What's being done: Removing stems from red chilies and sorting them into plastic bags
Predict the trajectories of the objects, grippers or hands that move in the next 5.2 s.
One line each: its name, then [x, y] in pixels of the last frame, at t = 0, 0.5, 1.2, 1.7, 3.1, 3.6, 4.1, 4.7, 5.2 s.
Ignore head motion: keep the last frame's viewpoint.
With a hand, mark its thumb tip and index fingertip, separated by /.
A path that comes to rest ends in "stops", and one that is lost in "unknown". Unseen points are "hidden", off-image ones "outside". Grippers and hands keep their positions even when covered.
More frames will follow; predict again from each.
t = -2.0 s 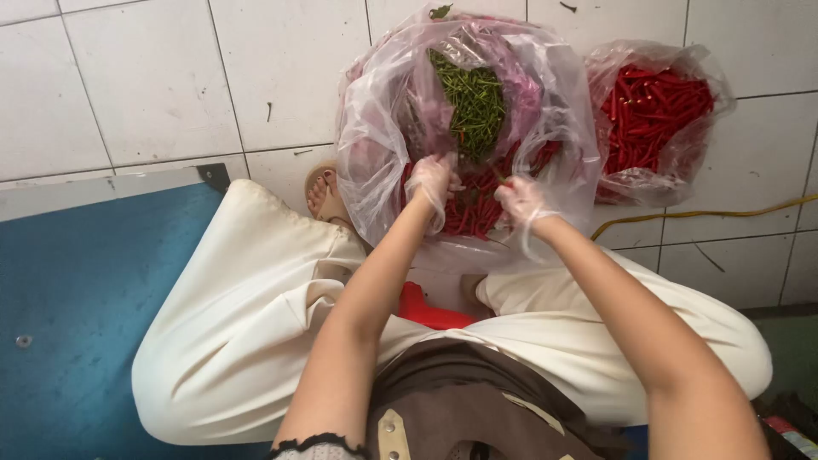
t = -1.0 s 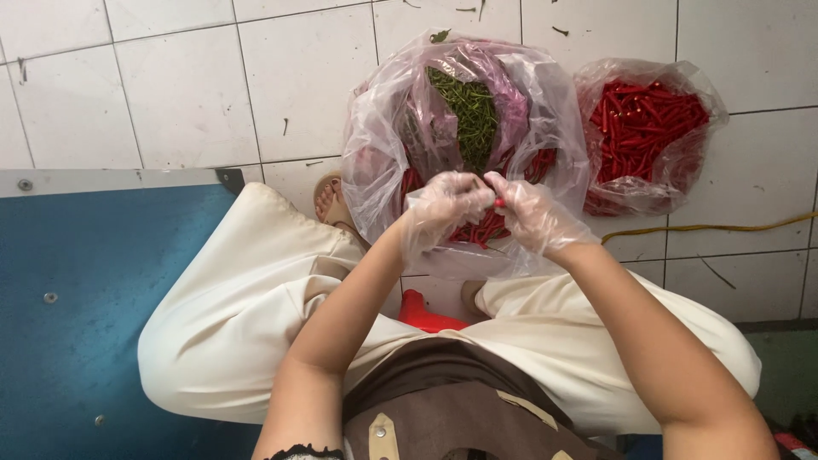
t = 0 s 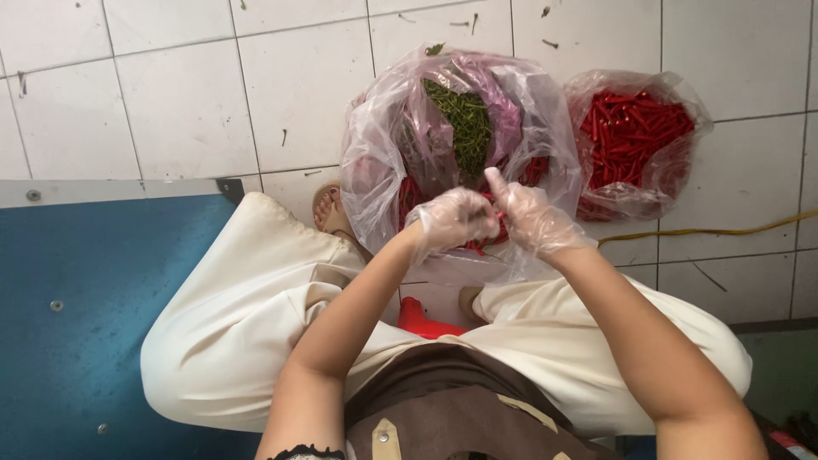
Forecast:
bunch of red chilies: [500, 215] [550, 183] [519, 188] [538, 195] [520, 188] [524, 179] [510, 193] hidden hidden
left hand: [491, 225]/[493, 224] [504, 219]/[509, 241] [495, 217]/[498, 211] [489, 208]/[500, 193] [461, 164]/[465, 131] [499, 198]/[503, 189] [486, 185]/[487, 191] [463, 178]/[463, 181] [458, 276]/[457, 270]
right hand: [507, 214]/[488, 172] [546, 166]/[553, 147] [515, 170]/[519, 187] [561, 159]/[549, 169] [532, 149]/[515, 156] [534, 151]/[523, 161] [497, 204]/[493, 188] [611, 146]/[631, 134] [484, 221]/[481, 212]

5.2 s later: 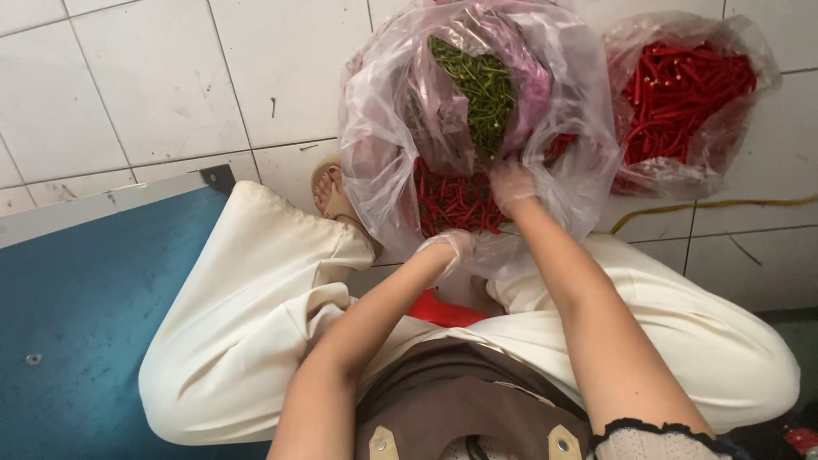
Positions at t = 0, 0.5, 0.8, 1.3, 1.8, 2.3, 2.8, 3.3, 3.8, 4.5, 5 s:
bunch of red chilies: hidden [535, 170] [540, 190] [547, 200] [525, 232] [565, 182] [555, 186] [593, 148] hidden hidden hidden
left hand: [473, 242]/[471, 234] [495, 185]/[488, 167] [527, 190]/[526, 188] [498, 189]/[502, 155] [516, 201]/[525, 199] [528, 207]/[533, 202] [496, 202]/[501, 196] [490, 109]/[461, 95] [460, 228]/[448, 227] [466, 191]/[464, 183] [451, 148]/[456, 156]
right hand: [502, 180]/[498, 170] [525, 186]/[533, 185] [533, 200]/[532, 191] [518, 218]/[521, 217] [507, 240]/[517, 264] [587, 145]/[565, 164] [537, 146]/[524, 172] [617, 124]/[607, 134] [494, 207]/[490, 203] [512, 214]/[516, 215] [497, 205]/[496, 189]

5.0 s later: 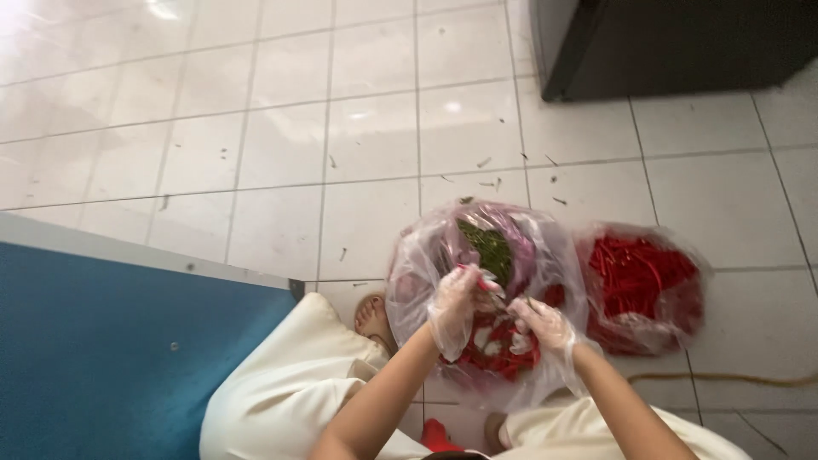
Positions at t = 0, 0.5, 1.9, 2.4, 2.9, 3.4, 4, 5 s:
bunch of red chilies: [519, 310] [522, 298] [533, 313] [540, 296] [561, 301] [538, 309] [517, 315] [533, 309]
left hand: [474, 270]/[478, 277] [514, 309]/[523, 302] [504, 273]/[512, 280] [524, 311]/[531, 307] [506, 298]/[516, 286] [521, 304]/[519, 308] [506, 319]/[511, 311] [534, 306]/[535, 295]
right hand: [507, 316]/[509, 311] [534, 294]/[530, 290] [536, 293]/[528, 296] [552, 280]/[541, 291] [574, 261]/[554, 279] [545, 270]/[533, 292] [517, 313]/[516, 315] [522, 313]/[522, 313]

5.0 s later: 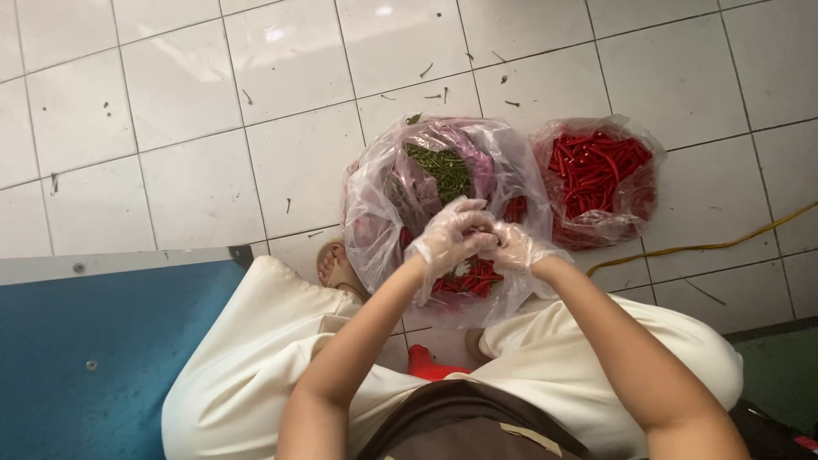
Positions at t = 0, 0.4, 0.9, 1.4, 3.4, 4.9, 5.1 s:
bunch of red chilies: [489, 239] [488, 239] [483, 248] [575, 171] hidden hidden hidden
left hand: [490, 236]/[491, 225] [485, 239]/[482, 218] [480, 239]/[479, 232] [446, 206]/[432, 177] [424, 219]/[417, 225] [488, 242]/[485, 238] [438, 205]/[440, 195]
right hand: [479, 245]/[480, 244] [480, 250]/[479, 254] [478, 270]/[480, 261] [555, 183]/[583, 174] [483, 237]/[486, 234] [490, 227]/[491, 214] [485, 240]/[490, 222]

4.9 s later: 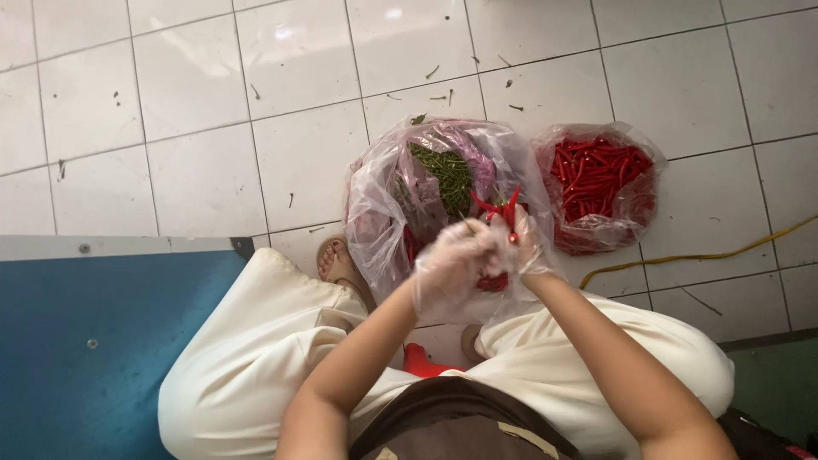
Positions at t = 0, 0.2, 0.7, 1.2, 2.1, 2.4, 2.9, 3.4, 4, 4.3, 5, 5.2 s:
bunch of red chilies: [504, 215] [500, 224] [497, 253] [494, 259] [501, 225] [495, 249] [503, 231] [497, 238] [504, 211] [515, 207] [504, 230] [512, 228]
left hand: [491, 238]/[488, 234] [442, 202]/[444, 192] [475, 254]/[477, 245] [475, 251]/[479, 246] [472, 228]/[478, 225] [479, 241]/[480, 247] [458, 196]/[461, 184] [477, 211]/[483, 207] [482, 234]/[472, 239] [480, 249]/[485, 241] [476, 213]/[477, 207] [462, 201]/[464, 201]
right hand: [493, 225]/[495, 213] [489, 238]/[494, 221] [483, 273]/[484, 270] [498, 277]/[506, 283] [484, 245]/[480, 228] [498, 261]/[492, 254] [495, 242]/[492, 239] [480, 259]/[483, 245] [483, 218]/[486, 221] [493, 208]/[486, 220] [485, 244]/[484, 236] [489, 226]/[491, 227]

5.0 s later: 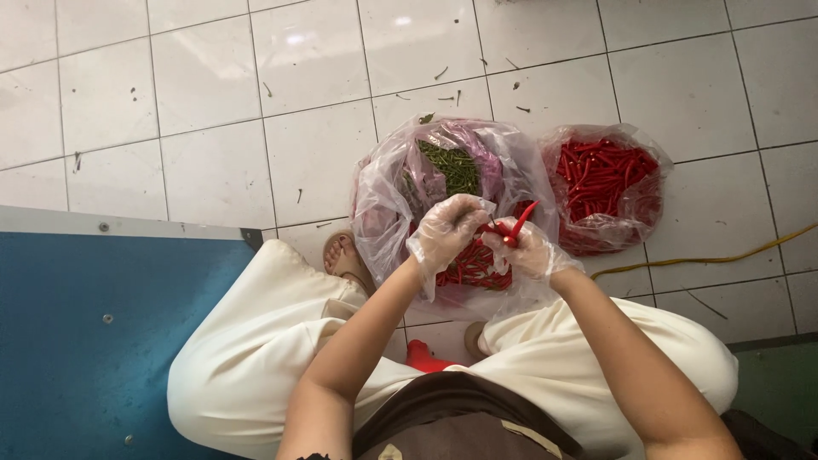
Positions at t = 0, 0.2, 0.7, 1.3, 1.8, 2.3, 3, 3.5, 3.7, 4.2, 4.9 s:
bunch of red chilies: [509, 231] [517, 229] [516, 233] [527, 239] [539, 254] [529, 268] [514, 259] [524, 257] [532, 257] [524, 262] [543, 244]
left hand: [481, 213]/[483, 207] [468, 201]/[469, 201] [476, 206]/[479, 210] [495, 236]/[497, 236] [499, 252]/[502, 254] [503, 276]/[502, 276] [493, 239]/[496, 240] [495, 243]/[495, 241] [494, 256]/[493, 253] [504, 238]/[499, 233] [505, 239]/[503, 231]
right hand: [489, 246]/[489, 238] [494, 227]/[496, 228] [488, 246]/[490, 244] [496, 251]/[498, 258] [522, 279]/[516, 279] [518, 293]/[525, 302] [519, 266]/[503, 267] [512, 266]/[498, 263] [509, 271]/[507, 281] [503, 268]/[500, 262] [520, 261]/[515, 256]

